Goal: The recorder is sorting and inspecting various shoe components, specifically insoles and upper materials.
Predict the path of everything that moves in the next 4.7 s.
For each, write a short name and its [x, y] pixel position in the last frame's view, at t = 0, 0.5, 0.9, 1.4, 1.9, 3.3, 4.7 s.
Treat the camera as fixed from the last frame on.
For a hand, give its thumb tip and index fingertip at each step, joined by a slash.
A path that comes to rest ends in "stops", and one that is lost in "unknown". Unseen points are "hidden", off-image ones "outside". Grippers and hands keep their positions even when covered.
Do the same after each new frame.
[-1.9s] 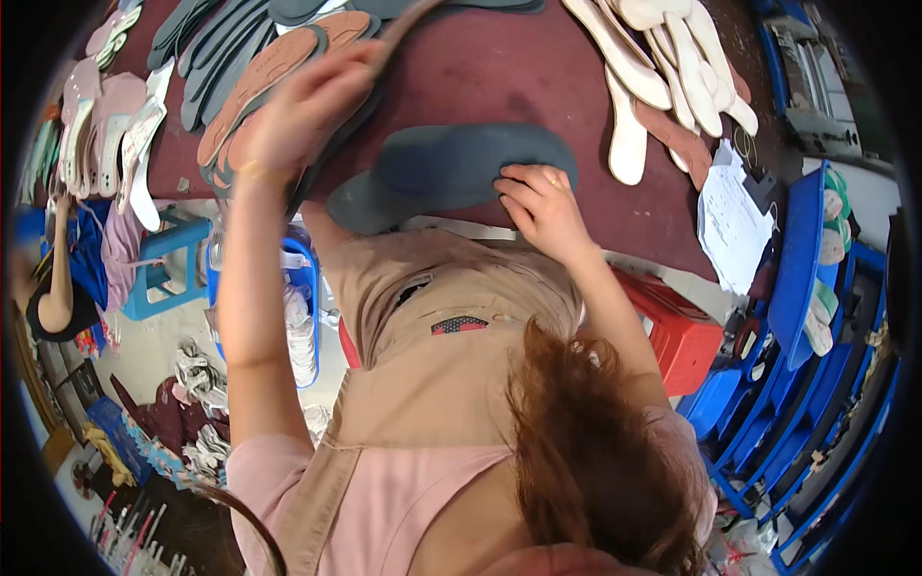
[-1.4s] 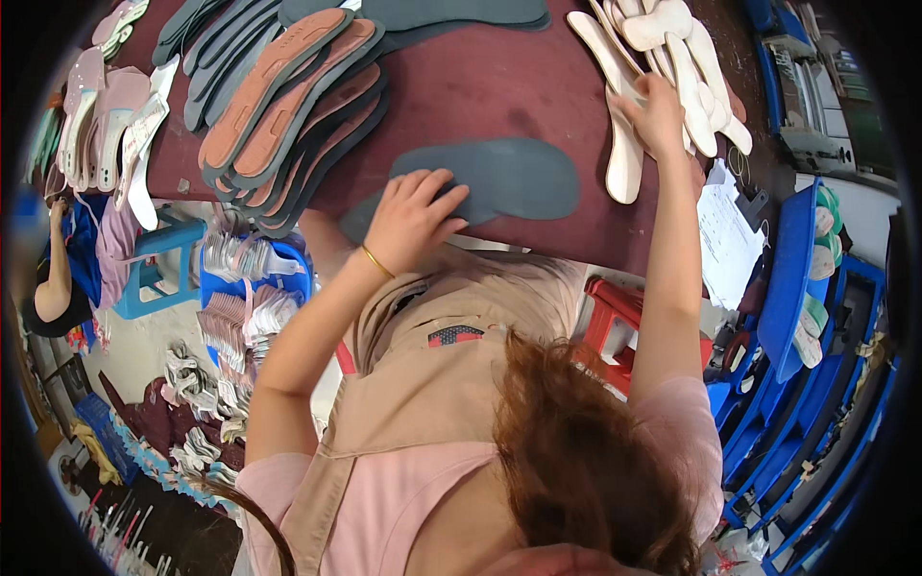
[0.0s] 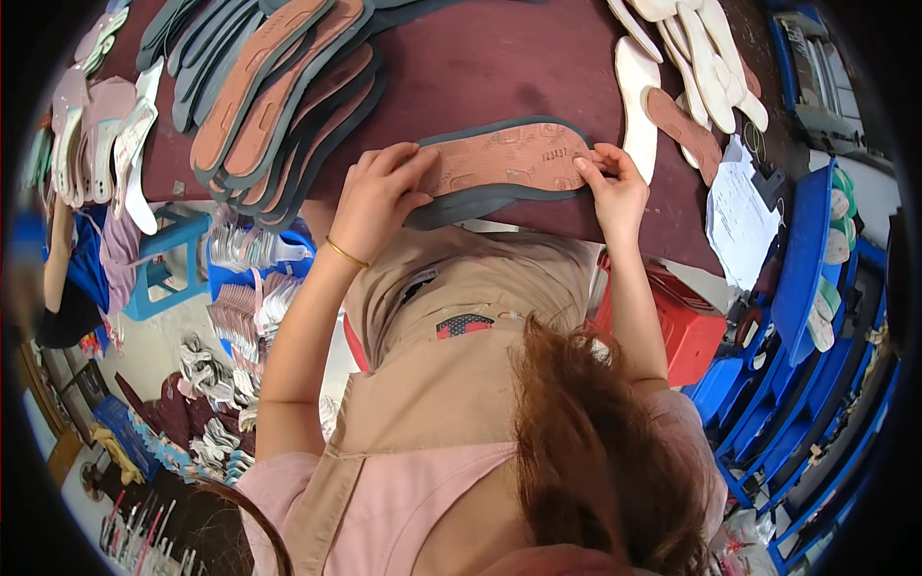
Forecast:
brown and white insole: [493, 158] [502, 154] [484, 70] [465, 114] [177, 78] [224, 89] [224, 89]
dark grey sole sheet: [493, 189] [499, 185] [488, 78] [477, 117] [192, 92] [240, 94] [240, 94]
brown and white insole: [637, 107] [637, 107] [637, 107] [637, 107] [637, 107] [491, 150] [487, 117]
dark grey sole sheet: hidden hidden [507, 68] [490, 128] [444, 138] [468, 117] [489, 143]
dark grey sole sheet: [444, 212] [444, 212] [463, 165] [439, 215] stops
left hand: [427, 202]/[428, 147] [486, 183]/[502, 147] [473, 79]/[482, 57] [447, 143]/[453, 97] [189, 119]/[171, 87] [430, 199]/[418, 159] [467, 130]/[478, 97]
right hand: [581, 160]/[596, 148] [517, 109]/[533, 87] [468, 181]/[466, 166] [567, 69]/[546, 71] [527, 143]/[536, 123] [580, 120]/[587, 111] [489, 132]/[495, 107]

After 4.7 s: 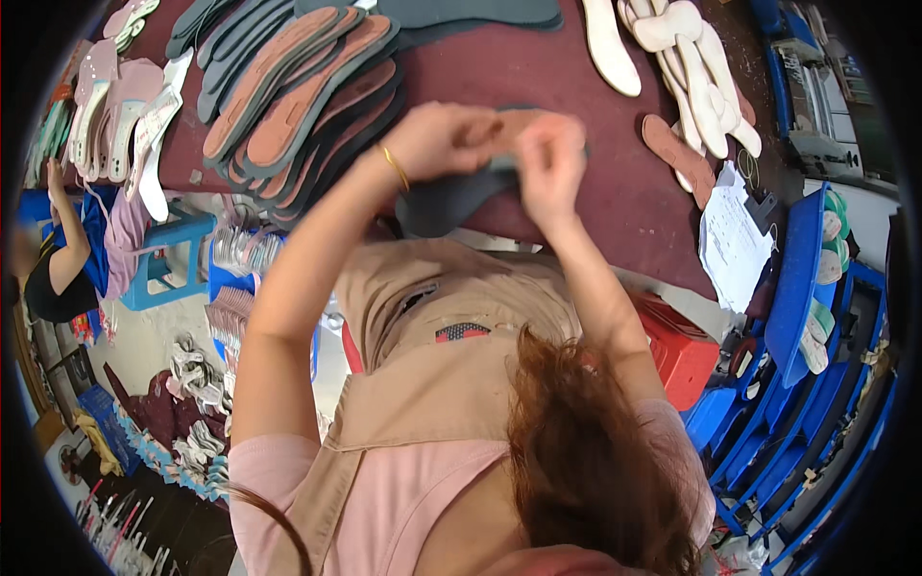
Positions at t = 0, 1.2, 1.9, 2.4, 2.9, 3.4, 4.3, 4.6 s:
brown and white insole: [497, 135] [306, 61] stops
dark grey sole sheet: [497, 160] [319, 86] stops
brown and white insole: [608, 42] [508, 182] [457, 166] [509, 163] [505, 164] [502, 154] [520, 158] [509, 151]
dark grey sole sheet: [464, 193] [464, 193] [464, 193] [464, 193] [464, 193] [464, 193] [531, 170] [526, 180]
left hand: [477, 148]/[489, 118] [452, 217]/[443, 166] [423, 231]/[392, 186] [453, 225]/[426, 181] [443, 221]/[401, 165] [434, 210]/[407, 151] [507, 187]/[510, 151] [495, 166]/[503, 129]
right hand: [498, 150]/[505, 127] [608, 151]/[589, 151] [554, 112]/[538, 103] [593, 123]/[582, 113] [588, 142]/[589, 135] [578, 144]/[580, 137] [513, 97]/[524, 55] [590, 76]/[585, 67]

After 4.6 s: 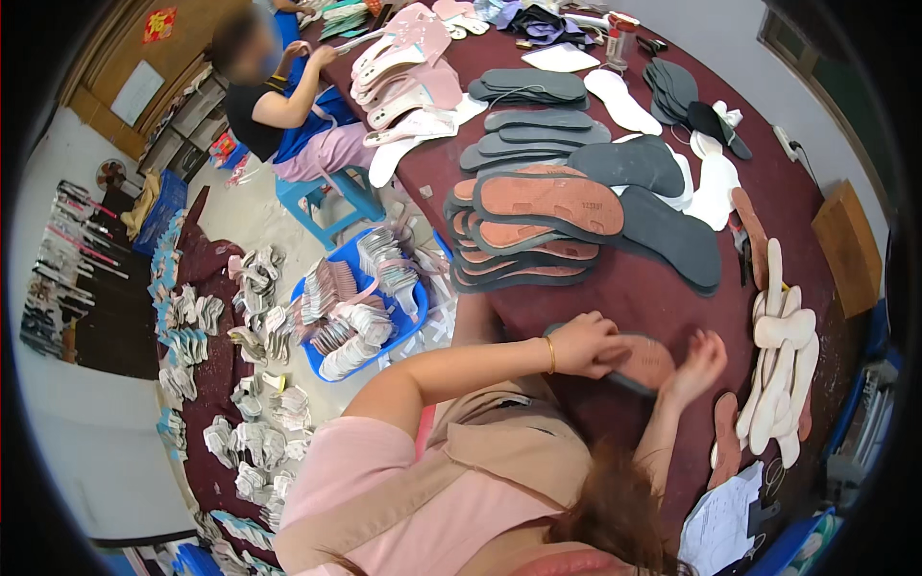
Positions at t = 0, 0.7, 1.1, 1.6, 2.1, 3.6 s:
brown and white insole: [622, 357] [553, 140] [533, 197] stops
dark grey sole sheet: [619, 379] [568, 162] [541, 222] [530, 217] stops
left hand: [606, 361]/[629, 342] [530, 192]/[538, 155] [576, 238]/[582, 195] [658, 285]/[663, 232] [595, 230]/[633, 208] [453, 189]/[474, 197]
right hand: [708, 341]/[710, 333] [587, 373]/[592, 362] [630, 340]/[634, 327] [649, 363]/[680, 269] [555, 420]/[602, 294] [572, 318]/[596, 292]

